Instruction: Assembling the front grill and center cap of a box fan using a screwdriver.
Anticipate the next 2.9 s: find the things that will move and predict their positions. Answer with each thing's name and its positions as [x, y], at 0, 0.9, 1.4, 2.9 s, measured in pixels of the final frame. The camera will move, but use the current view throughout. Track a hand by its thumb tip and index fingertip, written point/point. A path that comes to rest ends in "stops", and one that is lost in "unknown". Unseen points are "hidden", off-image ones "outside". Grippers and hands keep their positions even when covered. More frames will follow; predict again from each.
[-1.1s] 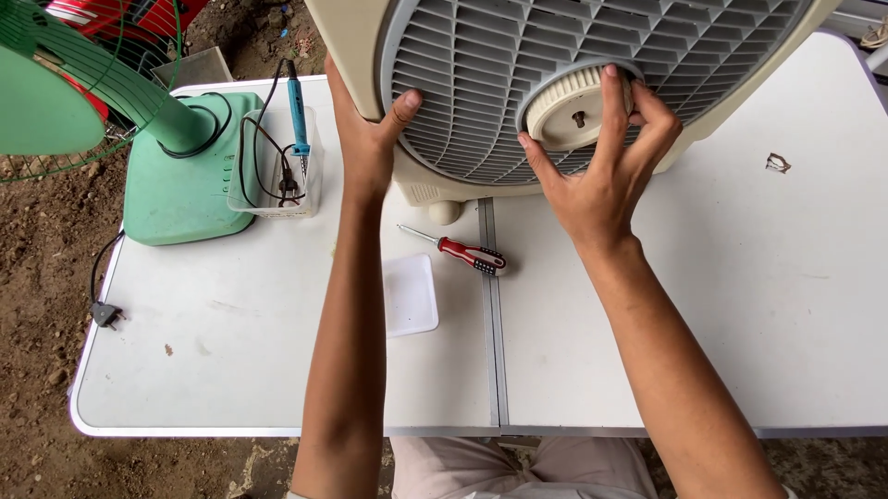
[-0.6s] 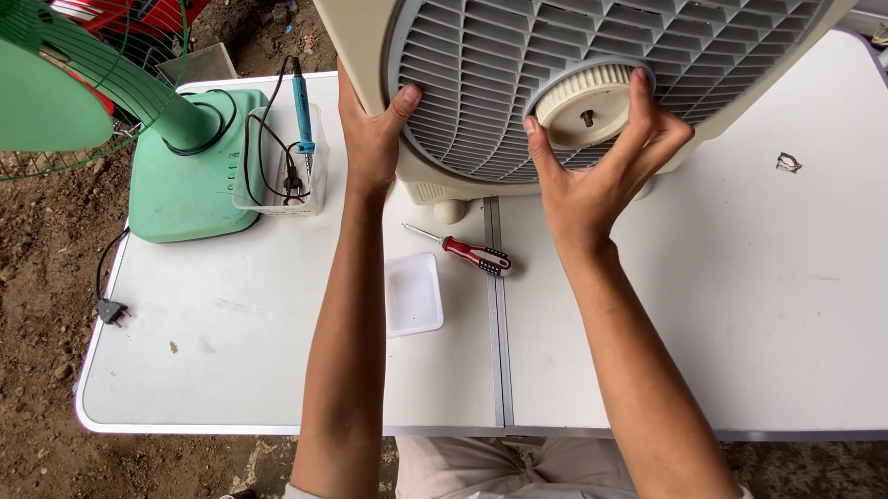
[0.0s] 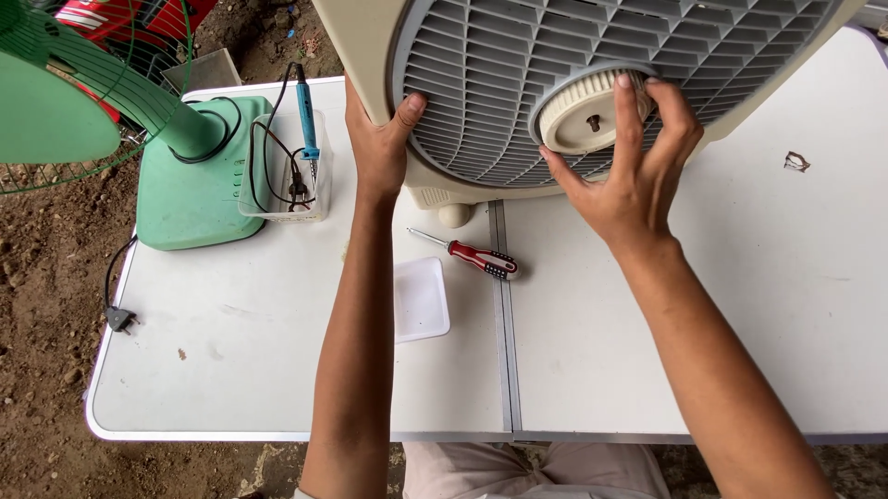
right hand: [539, 138]/[627, 83] [532, 126]/[649, 86] [543, 129]/[601, 87] [537, 133]/[645, 83]

